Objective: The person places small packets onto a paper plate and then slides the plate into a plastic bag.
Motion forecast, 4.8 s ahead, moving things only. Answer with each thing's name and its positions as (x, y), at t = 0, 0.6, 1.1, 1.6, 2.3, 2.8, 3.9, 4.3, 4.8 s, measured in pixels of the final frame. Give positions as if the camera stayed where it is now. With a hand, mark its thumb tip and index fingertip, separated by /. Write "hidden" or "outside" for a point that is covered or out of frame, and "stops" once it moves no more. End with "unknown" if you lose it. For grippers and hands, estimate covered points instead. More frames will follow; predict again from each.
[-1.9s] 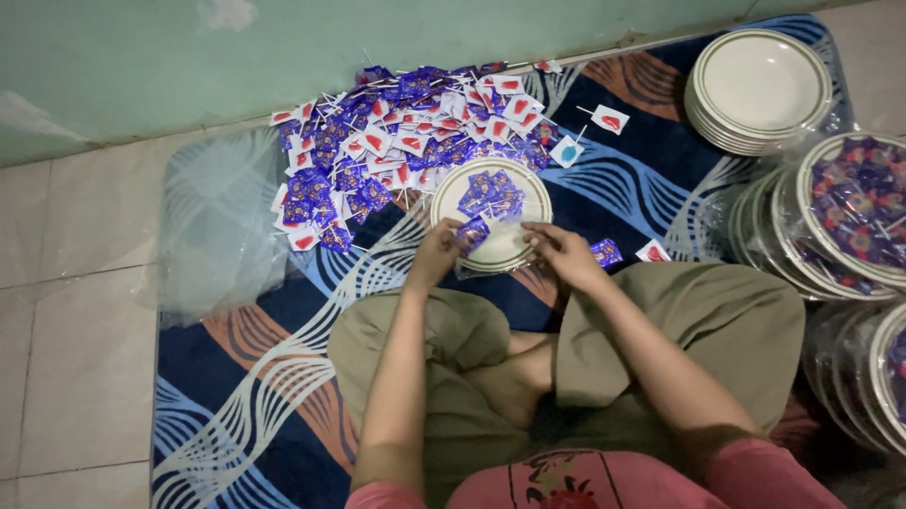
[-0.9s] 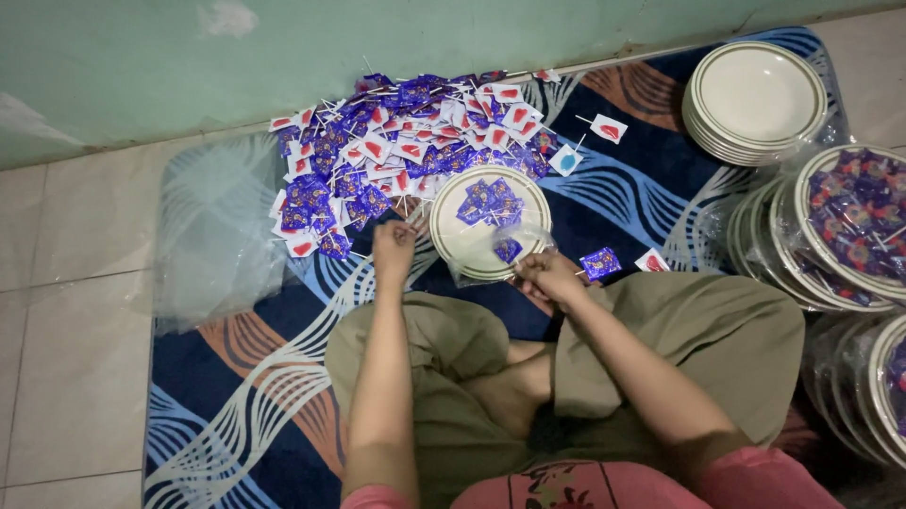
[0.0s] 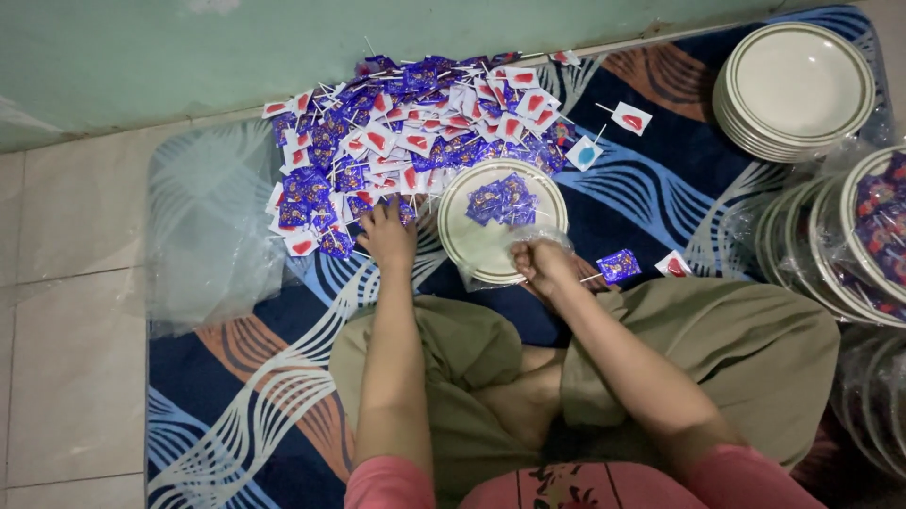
purple and white lollipop packet: hidden (419, 229) (492, 274) (495, 282) (512, 236) hidden hidden hidden hidden
purple and white lollipop packet: hidden hidden hidden hidden hidden (406, 213) (488, 264) (539, 289) (508, 245)
left hand: (410, 223)/(397, 201) (416, 236)/(411, 226) (493, 279)/(479, 257) (497, 275)/(485, 258) (439, 226)/(439, 203) (419, 225)/(411, 212) (467, 262)/(467, 250) (441, 240)/(444, 237) (429, 232)/(423, 205)
right hand: (522, 243)/(520, 244) (561, 264)/(551, 255) (526, 297)/(523, 286) (524, 288)/(522, 282) (525, 265)/(526, 258) (519, 243)/(516, 244) (527, 286)/(519, 277) (549, 287)/(547, 283) (528, 272)/(525, 267)

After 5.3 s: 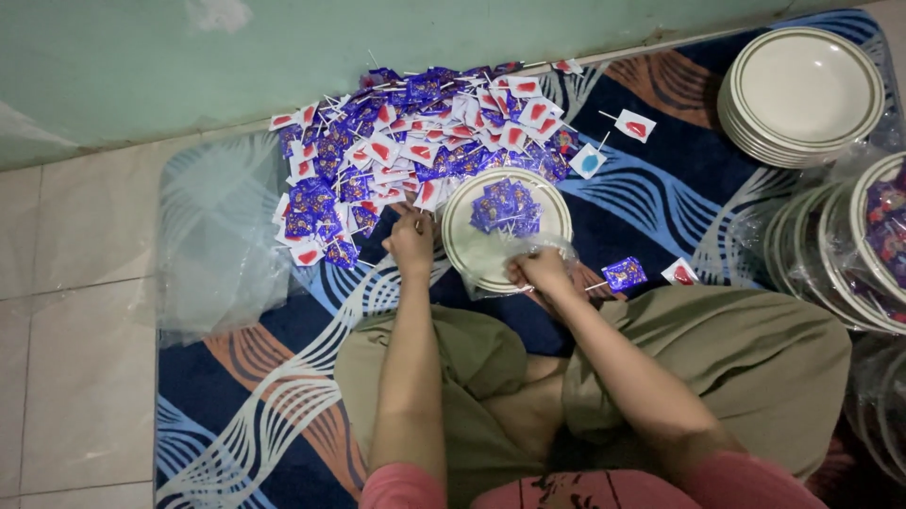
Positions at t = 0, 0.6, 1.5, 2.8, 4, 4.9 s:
purple and white lollipop packet: (426, 195) (427, 230) (533, 289) (514, 270) hidden hidden
purple and white lollipop packet: hidden hidden hidden (423, 220) (448, 220) (486, 269)
left hand: (423, 217)/(424, 220) (408, 244)/(411, 237) (467, 253)/(471, 253) (432, 243)/(424, 233) (451, 248)/(449, 241) (497, 278)/(485, 251)
right hand: (512, 260)/(507, 268) (550, 278)/(546, 276) (537, 282)/(534, 275) (519, 261)/(521, 259) (492, 251)/(498, 254) (504, 296)/(504, 286)

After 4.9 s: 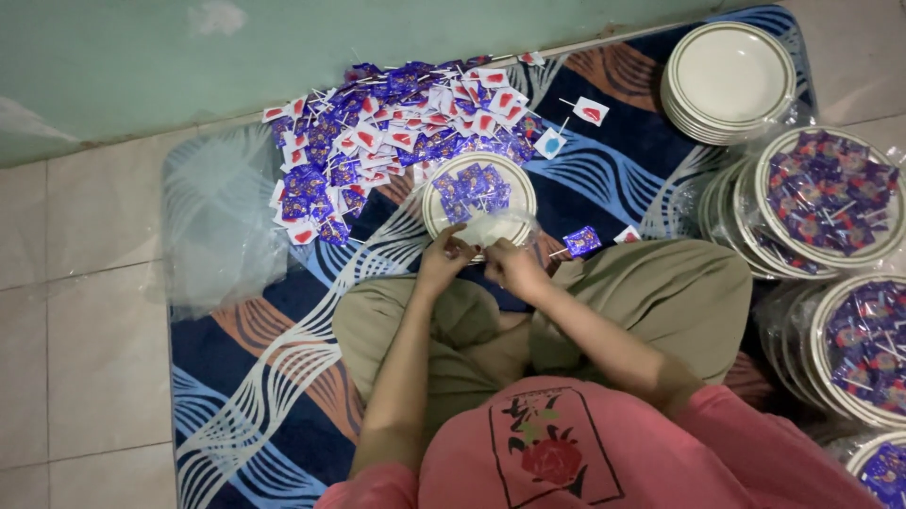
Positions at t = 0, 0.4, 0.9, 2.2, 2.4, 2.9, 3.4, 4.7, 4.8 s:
purple and white lollipop packet: (467, 243) (476, 246) (506, 230) hidden hidden hidden hidden hidden hidden
purple and white lollipop packet: hidden hidden hidden (352, 205) (392, 192) (408, 195) (484, 233) hidden hidden
purple and white lollipop packet: (334, 230) (334, 230) (334, 230) (334, 230) (334, 230) (334, 230) (334, 230) (386, 231) (384, 233)
left hand: (477, 251)/(466, 227) (460, 247)/(460, 236) (462, 246)/(452, 233) (375, 233)/(370, 215) (399, 223)/(399, 222) (403, 228)/(402, 221) (449, 243)/(447, 236) (389, 245)/(378, 220) (389, 243)/(376, 227)
right hand: (485, 268)/(485, 259) (499, 267)/(501, 258) (511, 255)/(522, 236) (507, 239)/(504, 242) (506, 240)/(503, 245) (506, 244)/(502, 245) (487, 233)/(487, 238) (501, 220)/(506, 219) (508, 224)/(509, 222)

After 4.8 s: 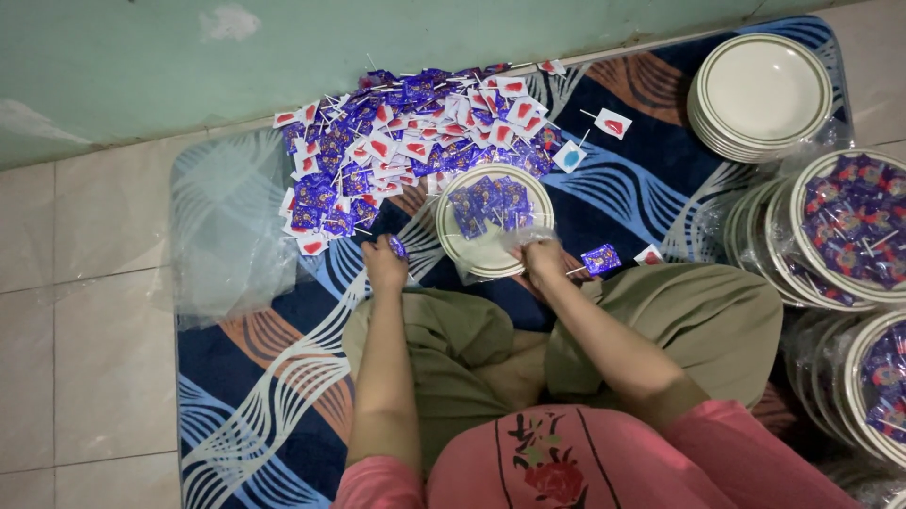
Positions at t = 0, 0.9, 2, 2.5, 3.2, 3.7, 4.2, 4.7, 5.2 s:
purple and white lollipop packet: (396, 247) (451, 262) hidden hidden hidden hidden hidden hidden hidden
purple and white lollipop packet: (337, 223) (337, 223) (337, 223) (377, 228) (407, 259) (452, 257) (509, 266) (471, 235) hidden
purple and white lollipop packet: (311, 245) (311, 245) (311, 245) (311, 245) (311, 245) (311, 245) (311, 245) (311, 245) (372, 233)
left hand: (401, 255)/(388, 239) (442, 258)/(435, 248) (375, 247)/(355, 220) (386, 238)/(382, 227) (409, 259)/(389, 253) (445, 250)/(440, 244) (387, 237)/(381, 232) (362, 252)/(345, 228) (368, 242)/(373, 229)
right hand: (523, 240)/(523, 237) (475, 283)/(480, 281) (491, 256)/(491, 254) (514, 260)/(508, 262) (524, 269)/(521, 268) (495, 272)/(484, 258) (536, 275)/(532, 272) (506, 248)/(519, 249) (504, 261)/(506, 256)

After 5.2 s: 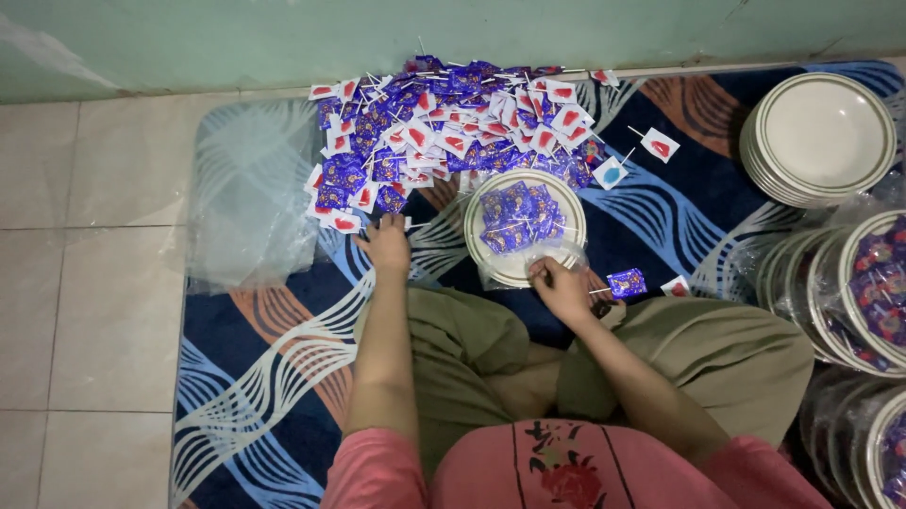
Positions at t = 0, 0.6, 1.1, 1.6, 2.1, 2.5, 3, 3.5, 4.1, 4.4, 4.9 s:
purple and white lollipop packet: (398, 223) (480, 268) (530, 278) hidden hidden hidden hidden hidden hidden hidden hidden
purple and white lollipop packet: (389, 199) (389, 199) (389, 199) (389, 199) (409, 216) (414, 233) (433, 240) (486, 269) (532, 268) hidden hidden
left hand: (395, 233)/(400, 220) (489, 267)/(481, 256) (449, 244)/(451, 241) (411, 243)/(403, 207) (416, 230)/(410, 209) (426, 249)/(417, 229) (441, 245)/(410, 220) (495, 279)/(500, 256) (437, 239)/(439, 230) (400, 236)/(387, 218) (391, 218)/(369, 194)
right hand: (532, 274)/(534, 269) (539, 277)/(529, 261) (561, 287)/(558, 283) (560, 272)/(562, 266) (545, 281)/(547, 258) (545, 285)/(537, 262) (559, 282)/(551, 273) (536, 280)/(526, 262) (555, 280)/(551, 284) (525, 273)/(522, 272) (535, 274)/(530, 277)

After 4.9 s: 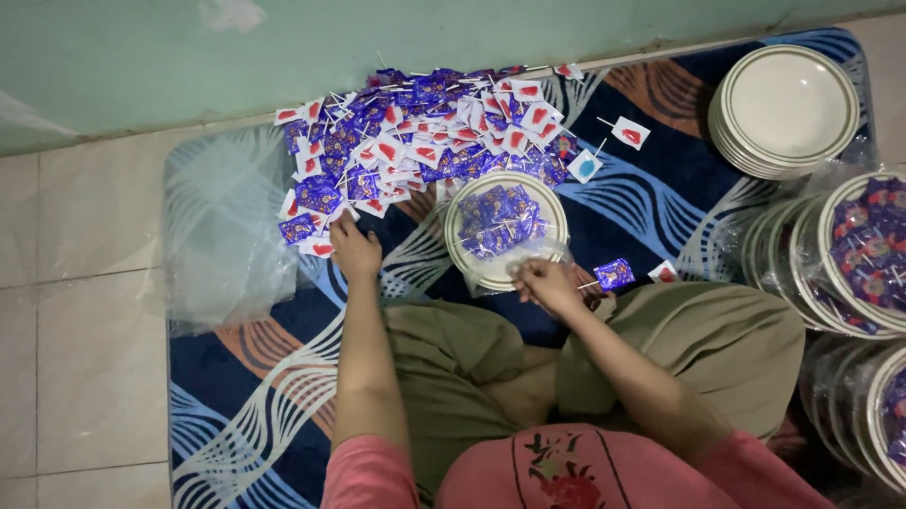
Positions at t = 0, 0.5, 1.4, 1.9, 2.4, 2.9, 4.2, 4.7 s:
purple and white lollipop packet: (343, 215) (395, 240) (492, 287) (544, 264) (528, 256) hidden hidden hidden
purple and white lollipop packet: (320, 247) (320, 247) (320, 247) (320, 247) (320, 247) (343, 246) (536, 282) (527, 267)
left hand: (370, 233)/(344, 211) (400, 256)/(390, 242) (490, 279)/(481, 270) (460, 260)/(462, 256) (415, 258)/(402, 243) (372, 248)/(373, 242) (465, 264)/(460, 259) (372, 259)/(355, 245)
right hand: (520, 273)/(515, 277) (536, 276)/(531, 277) (518, 307)/(517, 303) (538, 288)/(533, 288) (530, 287)/(524, 271) (529, 284)/(522, 271) (540, 286)/(539, 278) (534, 282)/(535, 270)

